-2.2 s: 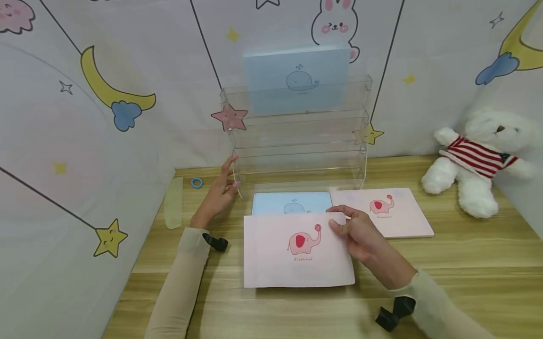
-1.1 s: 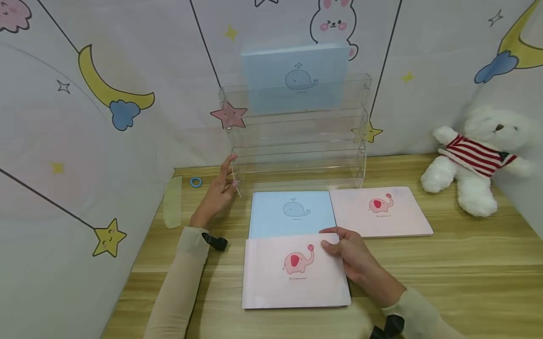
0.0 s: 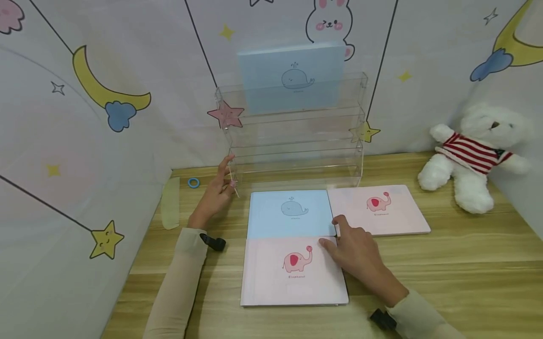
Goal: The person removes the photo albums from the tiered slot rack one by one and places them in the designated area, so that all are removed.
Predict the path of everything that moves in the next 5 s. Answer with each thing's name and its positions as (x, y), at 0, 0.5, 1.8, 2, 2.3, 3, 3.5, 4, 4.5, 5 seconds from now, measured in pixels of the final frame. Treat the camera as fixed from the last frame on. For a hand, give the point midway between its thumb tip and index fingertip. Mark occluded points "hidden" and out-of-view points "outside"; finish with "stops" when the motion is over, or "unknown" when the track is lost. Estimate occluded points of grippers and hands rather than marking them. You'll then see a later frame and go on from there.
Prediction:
right hand: (322, 232) (315, 226) (332, 158) (335, 146) (340, 129) (343, 95) (350, 81) (347, 66) (338, 59) (333, 55)

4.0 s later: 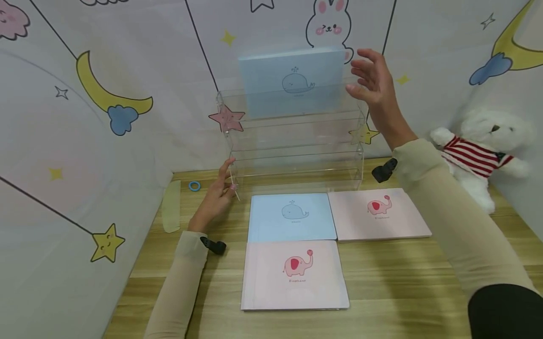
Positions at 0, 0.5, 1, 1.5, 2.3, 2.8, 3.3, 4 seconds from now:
blue whale photo album: (293, 84) (293, 84) (293, 84) (293, 84) (292, 84) (293, 84) (291, 84) (291, 70)
right hand: (347, 69) (338, 63) (333, 60) (325, 62) (314, 62) (313, 62) (313, 61) (316, 44)

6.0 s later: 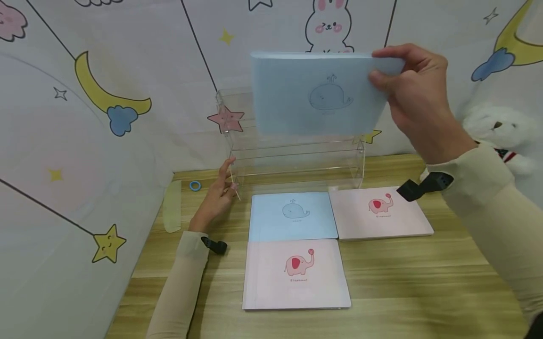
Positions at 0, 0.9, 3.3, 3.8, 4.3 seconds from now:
blue whale photo album: (323, 95) (362, 152) hidden hidden hidden
right hand: (363, 63) (409, 126) unknown

